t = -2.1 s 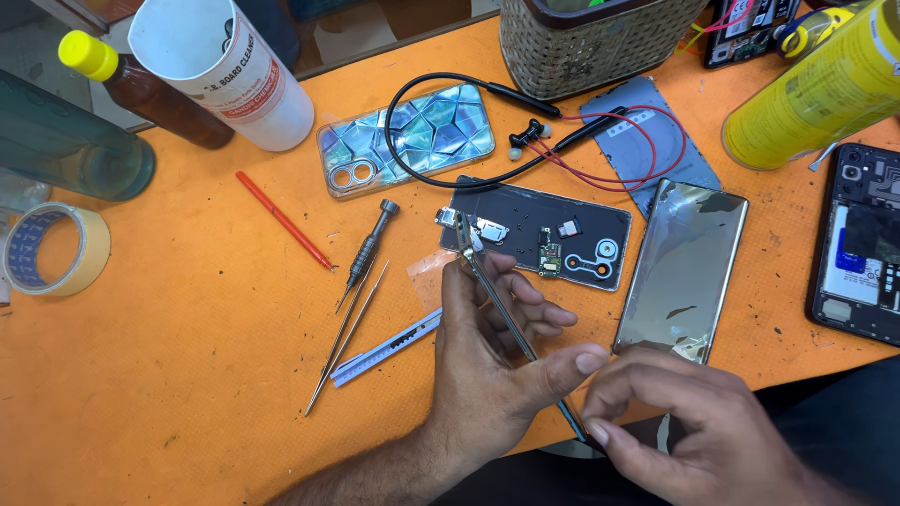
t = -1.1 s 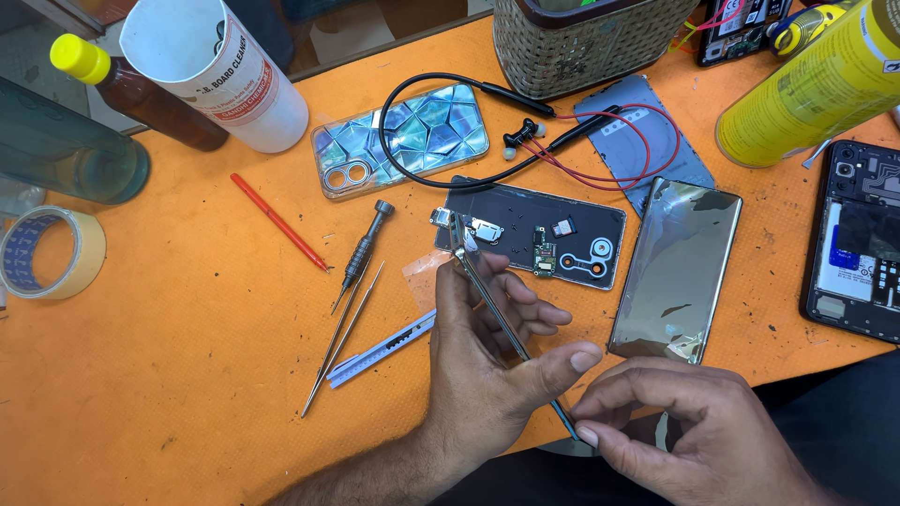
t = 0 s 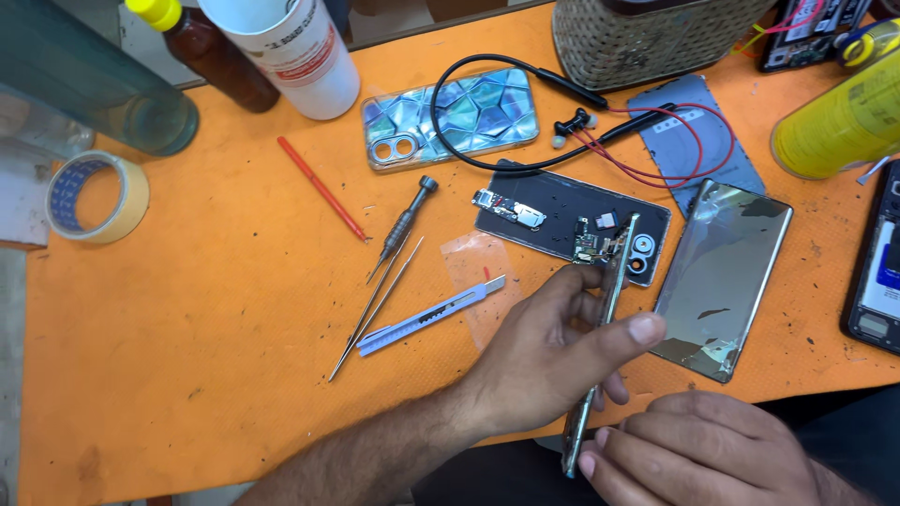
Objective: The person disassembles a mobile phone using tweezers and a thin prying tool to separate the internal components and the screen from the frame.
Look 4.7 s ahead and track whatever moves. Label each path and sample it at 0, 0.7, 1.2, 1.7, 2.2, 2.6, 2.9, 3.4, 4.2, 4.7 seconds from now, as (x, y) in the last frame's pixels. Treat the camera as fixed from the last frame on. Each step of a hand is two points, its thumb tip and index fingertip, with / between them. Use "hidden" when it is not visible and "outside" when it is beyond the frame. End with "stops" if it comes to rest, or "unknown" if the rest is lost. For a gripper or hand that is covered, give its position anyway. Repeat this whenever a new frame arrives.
smartphone with silver-green metal frame: (600, 344) (605, 351) (641, 386) (695, 324) (650, 311) (650, 331) (655, 336) (664, 334) (676, 348) (676, 334)
left hand: (649, 325)/(615, 293) (653, 331)/(619, 296) (614, 320)/(634, 279) (622, 455)/(662, 218) (625, 305)/(701, 219) (633, 309)/(707, 230) (634, 323)/(695, 256) (626, 358)/(699, 263) (642, 397)/(718, 288) (630, 385)/(699, 272)
right hand: (608, 446)/(600, 449) (610, 435)/(583, 451) (661, 458)/(660, 450) (757, 332)/(758, 299) (731, 271)/(762, 217) (737, 285)/(771, 249) (749, 290)/(782, 254) (747, 292)/(792, 265) (757, 317)/(767, 287) (749, 293)/(789, 272)

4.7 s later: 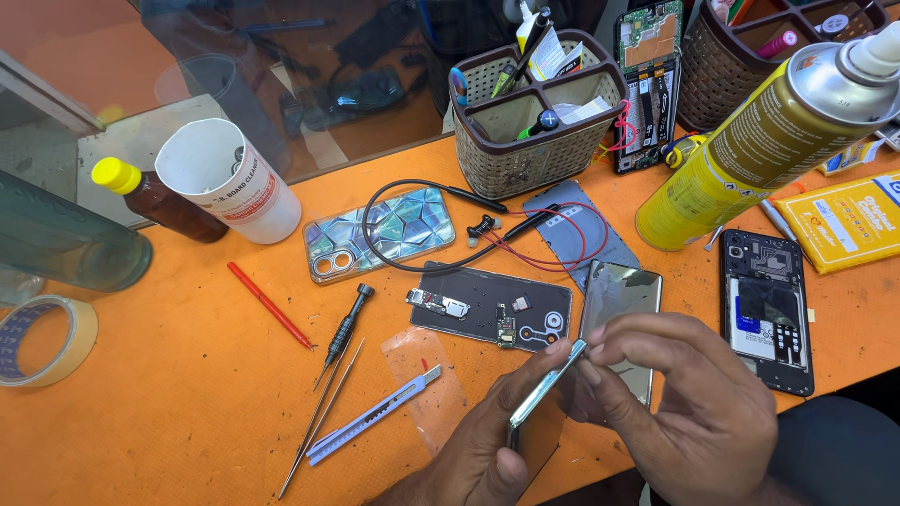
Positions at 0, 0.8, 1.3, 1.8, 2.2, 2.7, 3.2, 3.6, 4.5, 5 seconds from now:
smartphone with silver-green metal frame: (544, 408) (546, 419) (558, 454) (543, 450) (534, 436) (582, 424) (509, 387) (492, 382) (493, 383) (502, 396)
left hand: (504, 458)/(559, 353) (516, 468)/(564, 358) (554, 495)/(544, 380) (539, 440)/(567, 421) (544, 433)/(586, 436) (523, 454)/(482, 341) (547, 498)/(534, 401) (538, 465)/(512, 361) (543, 466)/(507, 367) (563, 503)/(532, 389)
right hand: (591, 366)/(608, 347) (577, 386)/(654, 405) (624, 407)/(630, 384) (646, 444)/(605, 455) outside (644, 504)/(655, 494) (566, 496)/(561, 473) (563, 490)/(552, 449) (559, 476)/(574, 460) (585, 430)/(588, 416)

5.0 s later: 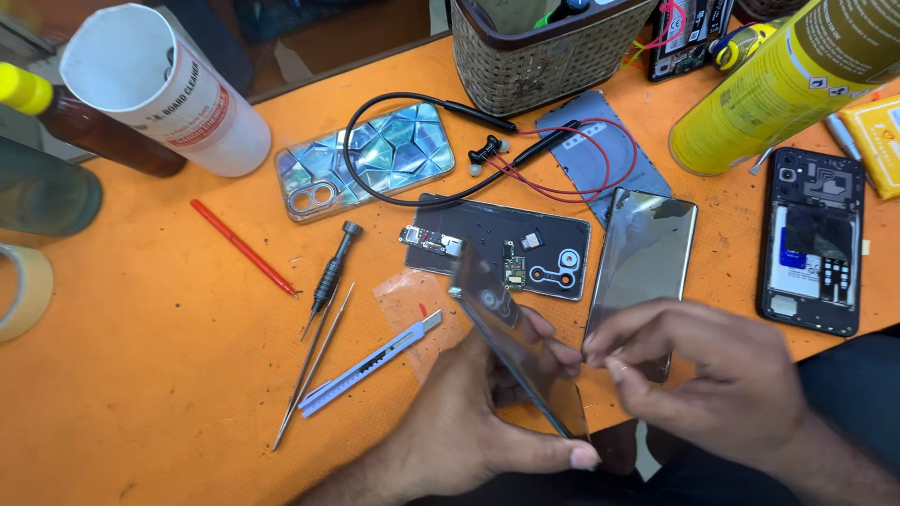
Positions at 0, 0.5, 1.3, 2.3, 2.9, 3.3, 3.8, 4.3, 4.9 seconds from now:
smartphone with silver-green metal frame: (520, 344) (506, 331) (501, 330) (530, 331) (540, 353) (549, 357) (567, 369) (562, 360) (522, 336)
left hand: (590, 464)/(554, 336) (574, 426)/(534, 315) (582, 426)/(533, 321) (580, 448)/(559, 331) outside/(578, 349) outside/(583, 361) outside/(600, 377) outside/(599, 370) (542, 425)/(564, 331)
right hand: (613, 381)/(618, 367) (600, 456)/(590, 410) (592, 426)/(613, 409) (590, 484)/(608, 430) (561, 484)/(603, 468) (566, 484)/(595, 470) (581, 490)/(618, 480) (580, 485)/(599, 469) (635, 444)/(644, 390)

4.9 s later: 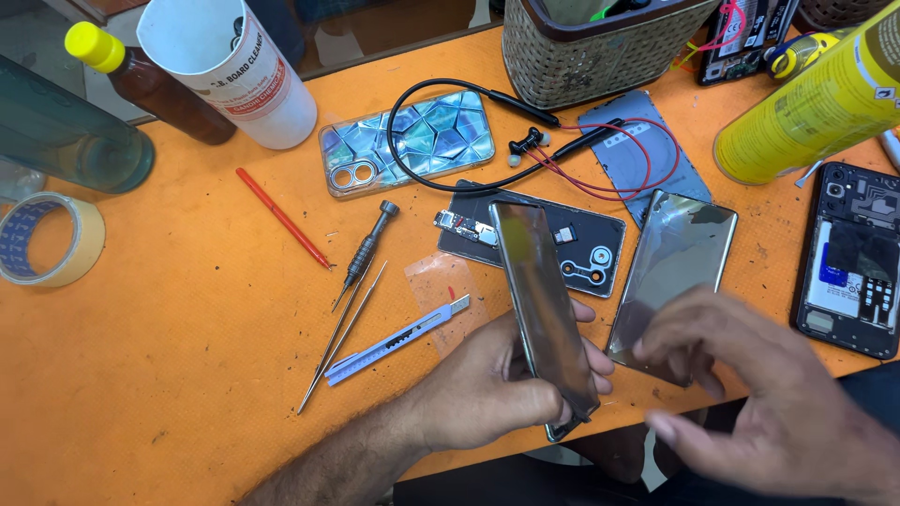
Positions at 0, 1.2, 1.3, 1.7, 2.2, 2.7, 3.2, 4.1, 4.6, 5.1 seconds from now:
smartphone with silver-green metal frame: (544, 318) (600, 375) (598, 375) (612, 368) (661, 419) (589, 424) (578, 418) (570, 397) (510, 359) (568, 396)
flexible phone screen with copper backing: (550, 315) (608, 372) (607, 372) (625, 411) (689, 407) (613, 411) (623, 401) (616, 392) (554, 355) (604, 396)
left hand: (561, 406)/(586, 316) outside/(601, 453) (581, 503)/(594, 455) (609, 474)/(615, 433) outside/(681, 363) outside/(620, 371) (591, 505)/(586, 378) (588, 483)/(564, 334) (558, 461)/(520, 284) (603, 484)/(569, 325)
right hand: (655, 431)/(666, 379) (622, 502)/(682, 465) (614, 498)/(679, 461) (647, 478)/(696, 479) (701, 422)/(726, 480) (636, 400)/(633, 452) (605, 441)/(632, 472) (619, 389)/(631, 431) (714, 306)/(712, 369) (608, 445)/(607, 436)

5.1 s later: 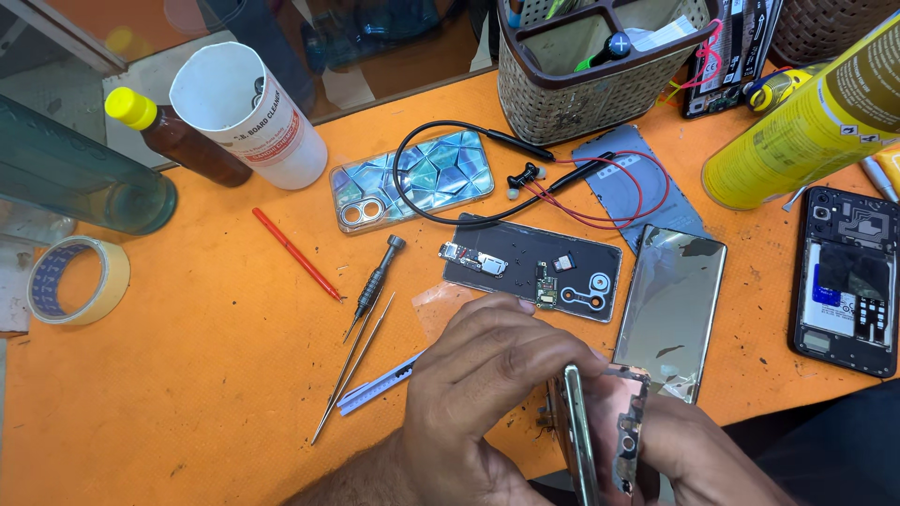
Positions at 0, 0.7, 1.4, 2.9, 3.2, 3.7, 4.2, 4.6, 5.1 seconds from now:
smartphone with silver-green metal frame: (575, 429) (565, 426) (563, 431) (538, 424) (538, 417) (534, 424) (511, 419) (540, 426) (511, 392)
flexible phone screen with copper backing: (613, 426) (611, 403) (610, 419) (603, 392) (609, 395) (599, 389) (586, 394) (622, 400) (612, 382)
left hand: outside/(573, 361) (598, 489)/(562, 358) outside/(572, 358) (549, 481)/(561, 346) (568, 476)/(549, 341) (569, 481)/(547, 357) (552, 480)/(525, 351) (568, 466)/(555, 349) (532, 450)/(541, 340)
right hand: (618, 476)/(618, 466) (595, 431)/(564, 430) (625, 426)/(583, 438) (604, 404)/(560, 380) (602, 414)/(574, 355) (609, 374)/(574, 362) (621, 375)/(571, 354) (586, 416)/(571, 367) (592, 403)/(578, 403)

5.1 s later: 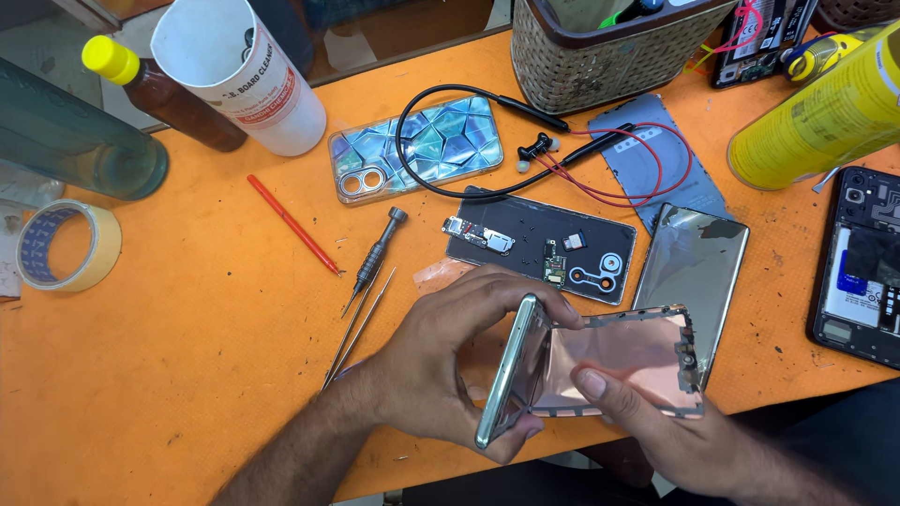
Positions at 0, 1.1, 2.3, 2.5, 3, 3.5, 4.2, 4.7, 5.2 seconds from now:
smartphone with silver-green metal frame: (516, 370) (523, 383) (519, 378) (509, 377) (608, 420) (667, 375) (516, 373) (535, 373) (530, 368)
flexible phone screen with copper backing: (619, 364) (643, 353) (645, 357) (649, 355) (704, 382) (746, 407) (604, 380) (605, 385) (575, 353)
left hand: (535, 430)/(551, 316) (569, 439)/(556, 321) (565, 409)/(550, 305) (566, 407)/(545, 301) (620, 448)/(604, 332) (516, 323)/(545, 257) (551, 380)/(531, 232) (566, 402)/(546, 243) (566, 383)/(550, 240)
right hand: (597, 384)/(582, 383) (620, 344)/(604, 318) (602, 346)/(586, 331) (619, 348)/(606, 323) (630, 354)/(630, 342) (664, 343)/(665, 325) (753, 436)/(691, 352) (613, 452)/(615, 350) (578, 384)/(564, 331)

